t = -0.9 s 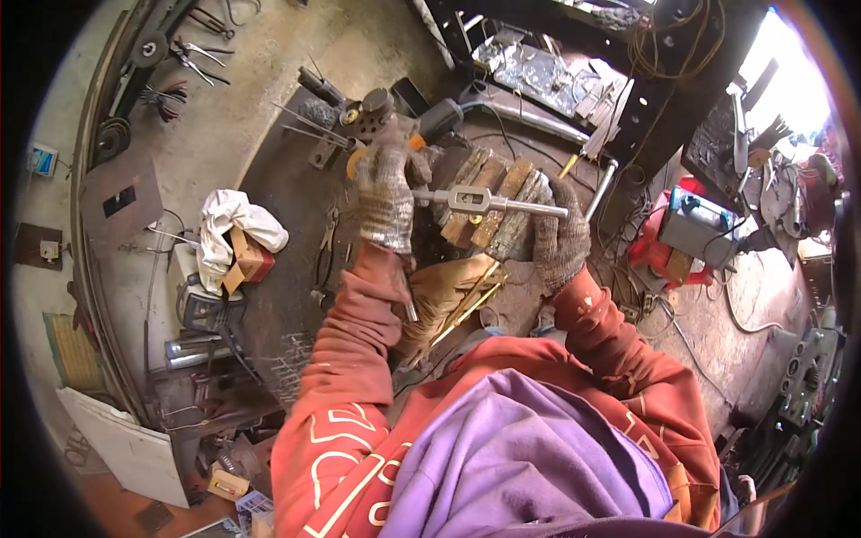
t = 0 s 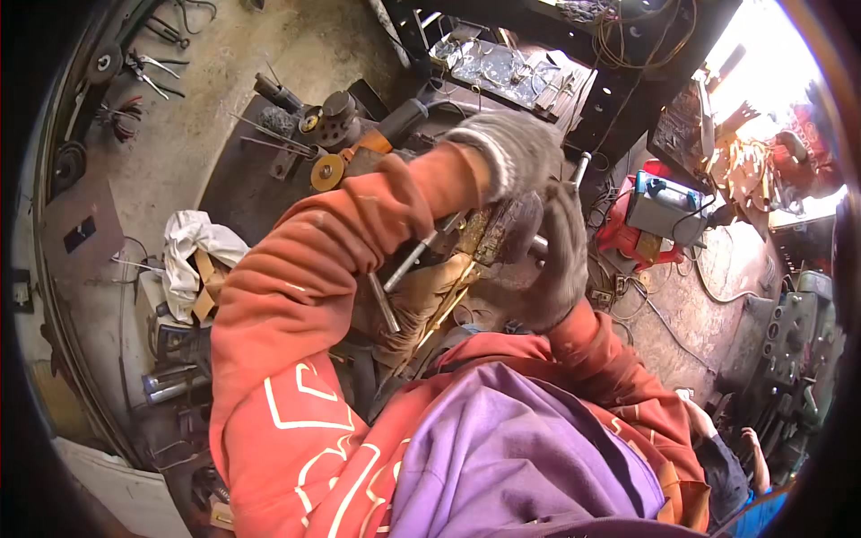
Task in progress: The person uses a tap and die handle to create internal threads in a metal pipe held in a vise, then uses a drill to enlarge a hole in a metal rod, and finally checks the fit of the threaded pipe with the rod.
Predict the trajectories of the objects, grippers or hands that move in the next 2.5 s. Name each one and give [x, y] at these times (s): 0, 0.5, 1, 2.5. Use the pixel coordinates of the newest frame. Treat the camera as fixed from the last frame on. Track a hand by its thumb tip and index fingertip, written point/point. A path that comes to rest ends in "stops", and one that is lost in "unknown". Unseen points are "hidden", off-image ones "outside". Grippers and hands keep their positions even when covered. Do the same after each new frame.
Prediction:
silver tap wrench: [451, 222] [453, 206] [439, 212] [454, 205]
left hand: [543, 175]/[541, 161] [503, 318]/[505, 294] [517, 112]/[525, 105] [402, 290]/[409, 281]
right hand: [470, 282]/[487, 210] [501, 255]/[529, 189] [488, 252]/[534, 182] [496, 246]/[535, 187]

